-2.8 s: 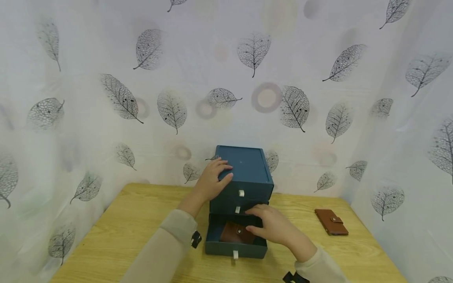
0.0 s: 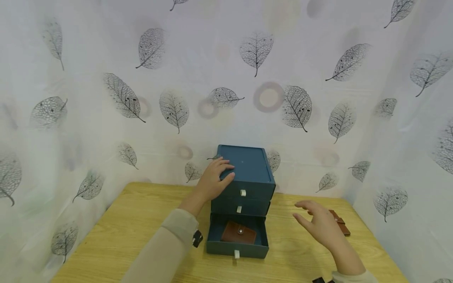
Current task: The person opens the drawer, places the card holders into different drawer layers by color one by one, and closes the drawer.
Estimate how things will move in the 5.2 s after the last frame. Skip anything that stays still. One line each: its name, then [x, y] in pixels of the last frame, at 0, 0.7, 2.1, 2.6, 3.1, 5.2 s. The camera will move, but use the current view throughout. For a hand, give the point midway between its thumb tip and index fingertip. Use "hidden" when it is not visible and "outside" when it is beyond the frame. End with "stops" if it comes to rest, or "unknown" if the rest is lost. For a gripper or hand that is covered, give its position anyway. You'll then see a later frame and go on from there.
brown leather card holder: [339, 223] [339, 223] [339, 223] [329, 217] [330, 218] [320, 227]
right hand: [294, 210] [307, 203] [323, 206] [326, 209] [329, 214] [321, 229]

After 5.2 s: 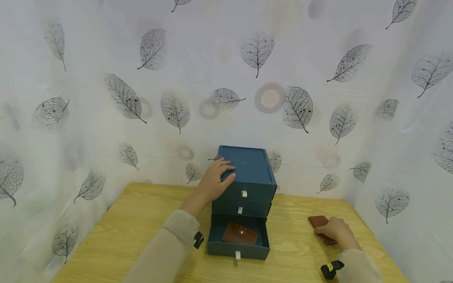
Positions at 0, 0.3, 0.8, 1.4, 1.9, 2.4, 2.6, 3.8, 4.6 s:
brown leather card holder: [322, 228] [320, 228] [317, 224] [314, 220] [312, 214] [310, 209] [309, 207] [302, 199] [288, 200]
right hand: [322, 230] [320, 230] [316, 226] [315, 222] [312, 213] [309, 208] [308, 207] [300, 197] [286, 200]

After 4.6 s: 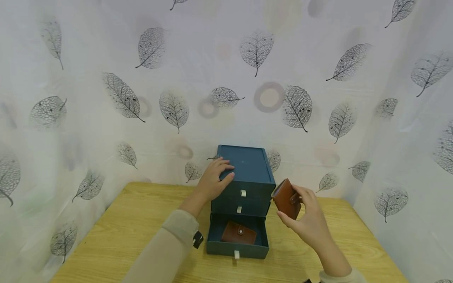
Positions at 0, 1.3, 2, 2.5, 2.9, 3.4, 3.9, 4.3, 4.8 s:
brown leather card holder: [287, 200] [263, 211] [256, 218] [256, 221] [257, 222] [255, 225] [252, 229] [250, 230] [247, 229]
right hand: [285, 199] [260, 212] [252, 218] [251, 221] [252, 222] [250, 225] [246, 230] [245, 232] [242, 232]

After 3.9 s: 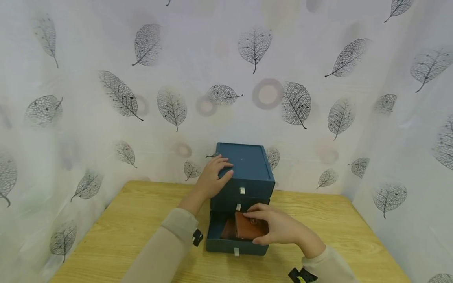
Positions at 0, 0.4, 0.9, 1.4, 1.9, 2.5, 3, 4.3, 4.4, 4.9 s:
brown leather card holder: [251, 226] [249, 228] [246, 227] [244, 228] stops

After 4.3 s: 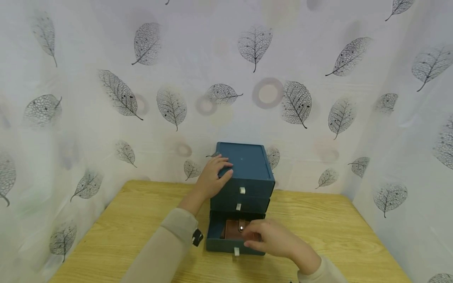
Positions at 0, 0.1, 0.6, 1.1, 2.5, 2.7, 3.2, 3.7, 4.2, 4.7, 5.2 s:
blue plastic drawer: [237, 237] [237, 237] [237, 237] [237, 237] [237, 236] [237, 236] [237, 236] [237, 235] [237, 231] [236, 227] [236, 225]
right hand: [242, 243] [242, 245] [244, 251] [242, 258] [239, 261] [238, 260] [236, 259] [236, 257] [237, 251] [238, 244] [238, 240]

